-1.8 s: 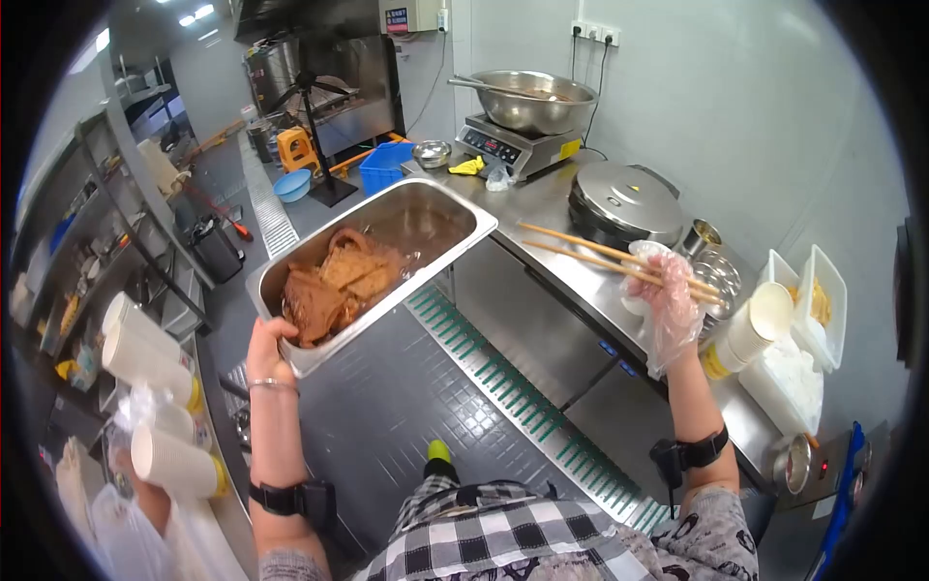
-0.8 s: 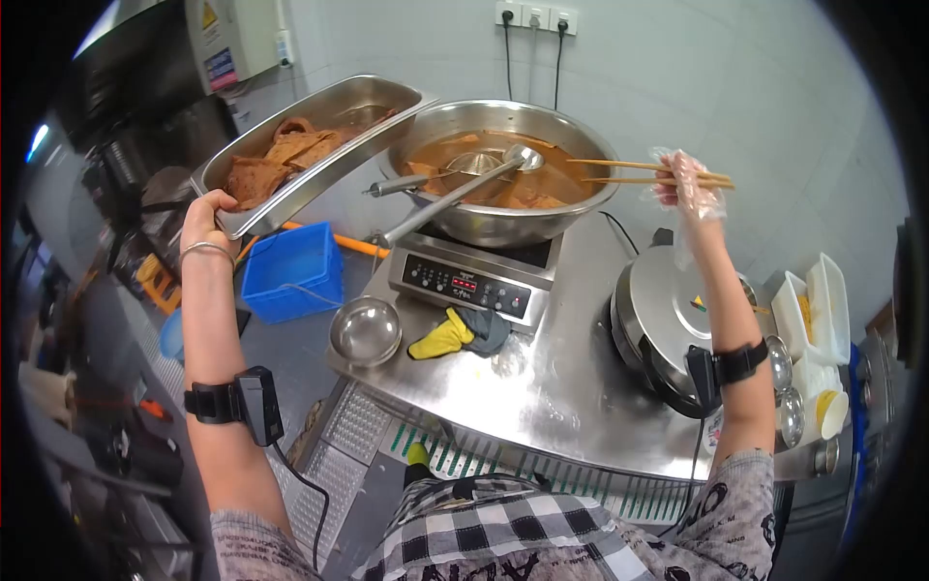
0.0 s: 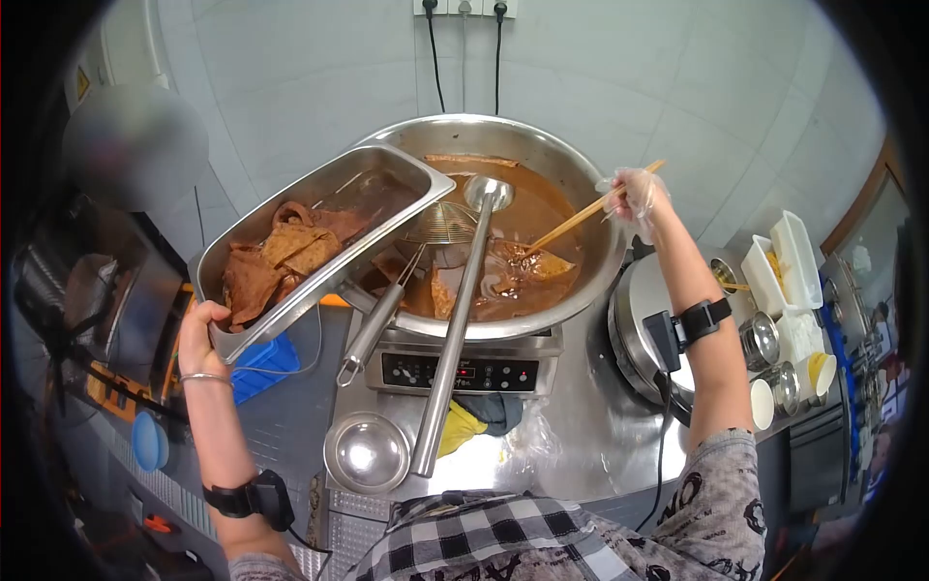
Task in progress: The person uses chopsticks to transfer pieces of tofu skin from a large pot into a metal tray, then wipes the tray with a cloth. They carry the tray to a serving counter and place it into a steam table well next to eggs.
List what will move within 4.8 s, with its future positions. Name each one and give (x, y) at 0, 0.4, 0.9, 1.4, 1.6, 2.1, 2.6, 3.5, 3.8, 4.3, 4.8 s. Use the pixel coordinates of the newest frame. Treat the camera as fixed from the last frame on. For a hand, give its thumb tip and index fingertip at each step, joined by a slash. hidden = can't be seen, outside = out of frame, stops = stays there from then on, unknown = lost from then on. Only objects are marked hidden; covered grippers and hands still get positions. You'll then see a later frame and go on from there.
pair of long wooden chopsticks: (594, 208) (570, 213) (563, 270) (583, 245) (579, 232) (580, 194) (555, 216) (623, 110) (539, 45) (431, 122) (617, 109)
triangular piece of tofu skin: hidden hidden hidden hidden (514, 234) (525, 240) (518, 240) (547, 165) (441, 121) (359, 205) (363, 198)
right hand: (619, 179)/(618, 184) (588, 181)/(586, 189) (566, 240)/(550, 254) (587, 237)/(580, 237) (587, 208)/(578, 212) (608, 153)/(599, 174) (538, 211)/(536, 214) (648, 91)/(638, 86) (578, 17)/(565, 15) (457, 85)/(447, 89) (633, 61)/(615, 94)

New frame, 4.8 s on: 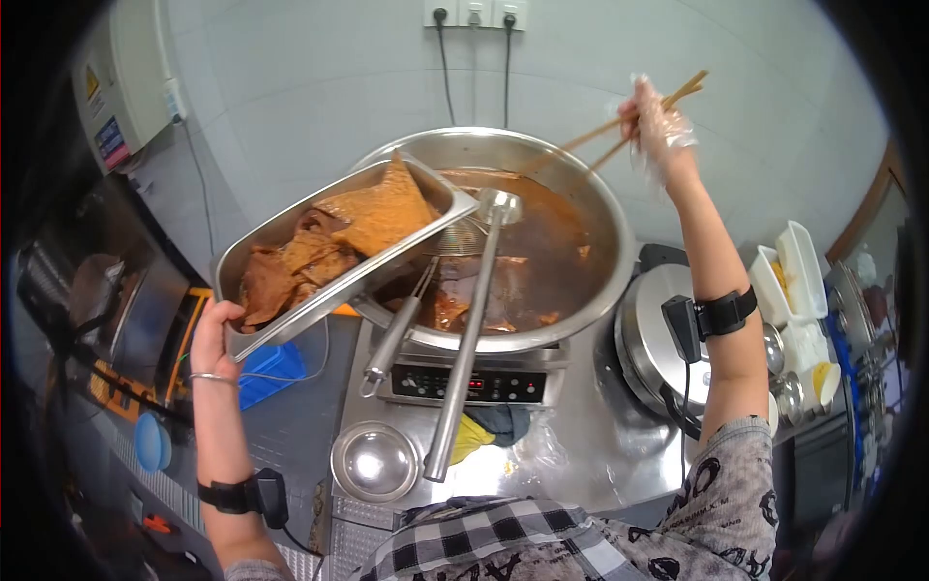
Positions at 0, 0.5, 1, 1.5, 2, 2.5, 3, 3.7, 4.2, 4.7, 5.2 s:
pair of long wooden chopsticks: (627, 126) (616, 210) (590, 221) (573, 216) (567, 221) (551, 228) (605, 225) (652, 104) (471, 104) (550, 108) (547, 128)
triangular piece of tofu skin: (380, 209) (381, 207) (381, 207) (382, 208) (382, 208) (383, 207) (383, 207) (384, 210) (382, 214) (398, 197) (397, 197)
triangular piece of tofu skin: hidden hidden hidden (512, 268) (512, 280) (515, 281) (518, 283) (537, 160) (323, 174) (332, 232) (330, 230)
right hand: (643, 80)/(625, 112) (622, 180)/(619, 200) (591, 195)/(587, 211) (593, 179)/(582, 202) (574, 188)/(573, 207) (549, 212)/(542, 227) (624, 194)/(616, 209) (704, 79)/(688, 86) (512, 71)/(499, 83) (595, 83)/(574, 101) (549, 111)/(549, 121)

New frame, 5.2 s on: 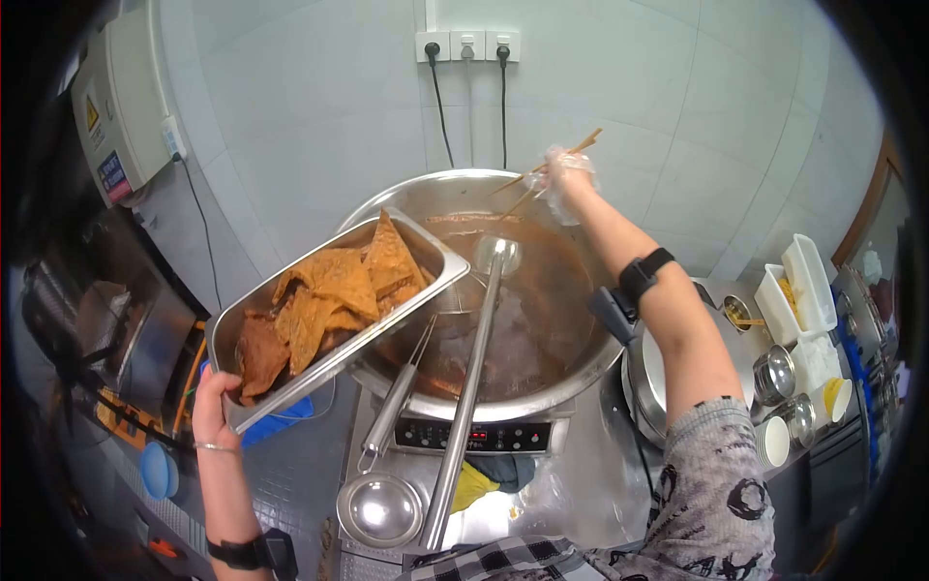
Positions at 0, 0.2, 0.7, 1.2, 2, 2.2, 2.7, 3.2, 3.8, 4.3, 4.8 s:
pair of long wooden chopsticks: (544, 171) (518, 187) (518, 176) (513, 176) (459, 111) (374, 172) (529, 188) (489, 283) (565, 294) (603, 282) (562, 254)
long-handled steel ladle: (473, 378) (473, 378) (473, 378) (473, 378) (473, 378) (473, 378) (473, 378) (473, 378) (599, 356) (614, 345) (592, 360)
wire skimmer with steel handle: (411, 366) (411, 366) (411, 366) (411, 366) (411, 366) (411, 366) (411, 366) (411, 366) (568, 350) (585, 309) (571, 313)
triangular piece of tofu skin: (322, 296) (322, 295) (323, 297) (324, 292) (321, 298) (314, 317) stops
triangular piece of tofu skin: (467, 218) (467, 218) (466, 218) (468, 219) (368, 202) (317, 282) (325, 269) stops
left hand: (234, 380)/(231, 353) (237, 383)/(236, 353) (241, 387)/(241, 354) (240, 384)/(239, 355) (231, 370)/(229, 350) (231, 367)/(227, 354) (230, 373)/(223, 360) (233, 383)/(226, 374) stops
right hand: (546, 153)/(546, 164) (512, 186)/(525, 181) (512, 170)/(522, 171) (504, 158)/(505, 172) (460, 67)/(447, 103) (371, 122)/(361, 160) (528, 129)/(525, 163) (498, 247)/(493, 269) (553, 274)/(554, 277) (597, 260)/(593, 267) (564, 221)/(565, 241)

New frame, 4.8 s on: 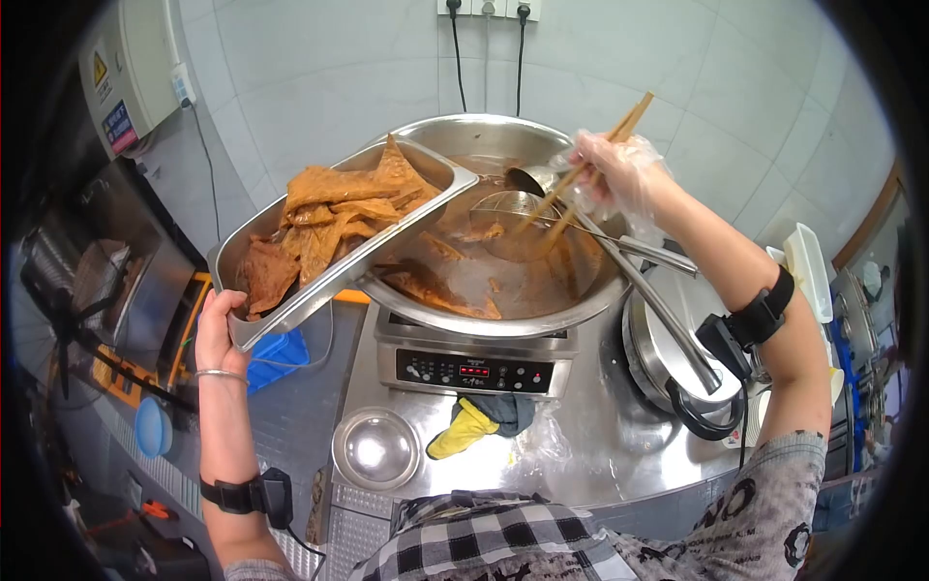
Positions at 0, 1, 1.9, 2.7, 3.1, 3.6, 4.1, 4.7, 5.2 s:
pair of long wooden chopsticks: (578, 177) (520, 181) (535, 206) (582, 191) (579, 166) (551, 177) (521, 171) (519, 193) (523, 203)
triangular piece of tofu skin: hidden (506, 292) (500, 278) (507, 233) (509, 213) (499, 248) (490, 268) (480, 287) (474, 271)
right hand: (580, 146)/(580, 167) (523, 150)/(527, 168) (533, 182)/(533, 191) (624, 153)/(622, 164) (616, 132)/(613, 141) (548, 132)/(548, 152) (514, 165)/(515, 167) (515, 150)/(522, 169) (524, 156)/(528, 181)

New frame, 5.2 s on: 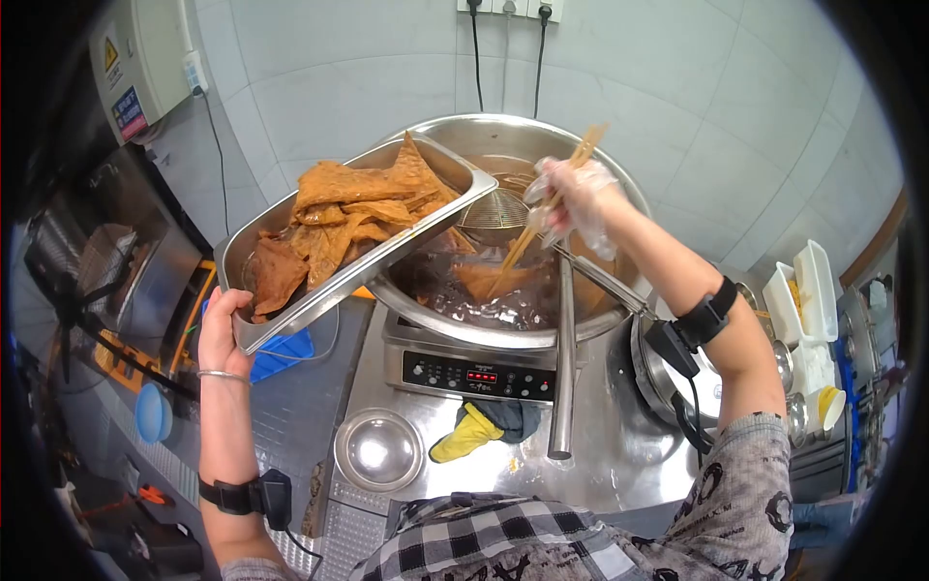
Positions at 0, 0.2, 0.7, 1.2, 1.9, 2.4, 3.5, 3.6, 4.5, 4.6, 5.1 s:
pair of long wooden chopsticks: (543, 212) (586, 184) (651, 33) (368, 78) (413, 106) (576, 132) (516, 189) (524, 188) (629, 172) (640, 152) (534, 82)
triangular piece of tofu skin: (335, 237) (334, 238) (333, 239) (336, 242) (337, 254) (337, 262) stops
triangular piece of tofu skin: (347, 184) (345, 185) (343, 187) (341, 202) hidden hidden hidden hidden hidden hidden hidden
triangular piece of tofu skin: (489, 280) (517, 255) (520, 91) (320, 193) (347, 218) (360, 209) (354, 211) (355, 211) (358, 211) (359, 211) (351, 213)
triangular piece of tofu skin: hidden hidden hidden hidden hidden hidden (453, 257) (456, 261) (525, 228) (539, 204) (399, 160)
right hand: (546, 163)/(550, 190) (610, 128)/(610, 151) (679, 3)/(670, 21) (318, 65)/(346, 85) (392, 69)/(390, 94) (597, 78)/(587, 108) (521, 156)/(515, 171) (524, 156)/(523, 176) (676, 141)/(668, 153) (695, 123)/(686, 133) (566, 46)/(558, 56)

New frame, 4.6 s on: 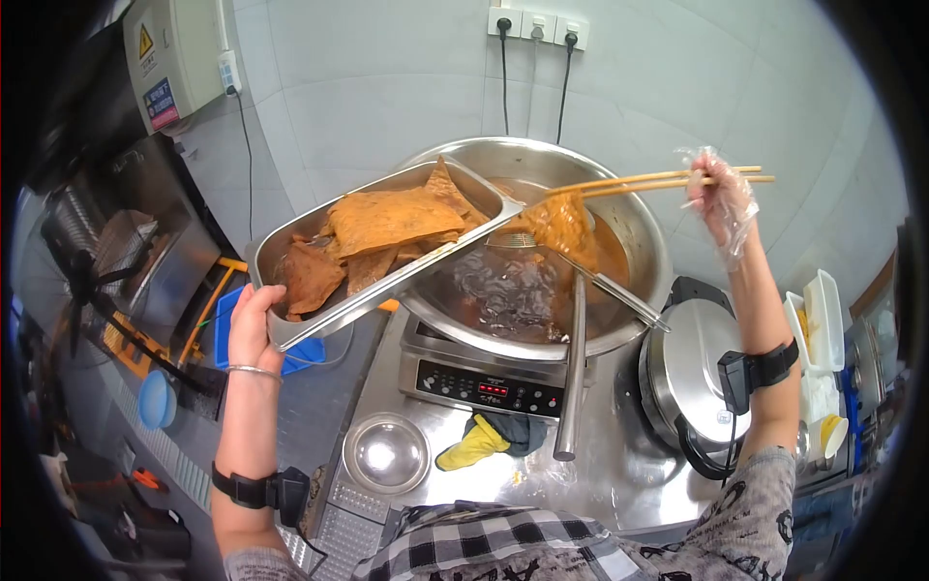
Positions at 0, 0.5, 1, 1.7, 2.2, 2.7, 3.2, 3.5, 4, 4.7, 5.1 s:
pair of long wooden chopsticks: (653, 182) (560, 113) (619, 192) (689, 227) (710, 250) (595, 253) (537, 247) (566, 240) (576, 250) (653, 190) (616, 217)
long-handled steel ladle: (578, 322) (578, 322) (578, 322) (657, 297) (655, 290) (653, 279) stops
wire skimmer with steel handle: (591, 276) (591, 276) (591, 276) (604, 234) (599, 224) stops
triangular piece of tofu skin: (392, 221) (386, 222) (372, 223) stops
triangular piece of tofu skin: (559, 227) (434, 177) (423, 198) stops
triangular piece of tofu skin: hidden hidden hidden hidden (458, 290) (458, 290) (473, 290) (489, 297) (514, 277) (554, 244) (519, 274)
right hand: (705, 155)/(696, 165) (591, 81)/(583, 90) (639, 144)/(636, 171) (676, 211)/(678, 220) (698, 228)/(701, 238) (595, 225)/(590, 241) (535, 224)/(532, 241) (587, 207)/(578, 219) (583, 225)/(578, 239) (690, 162)/(682, 170) (632, 187)/(624, 203)

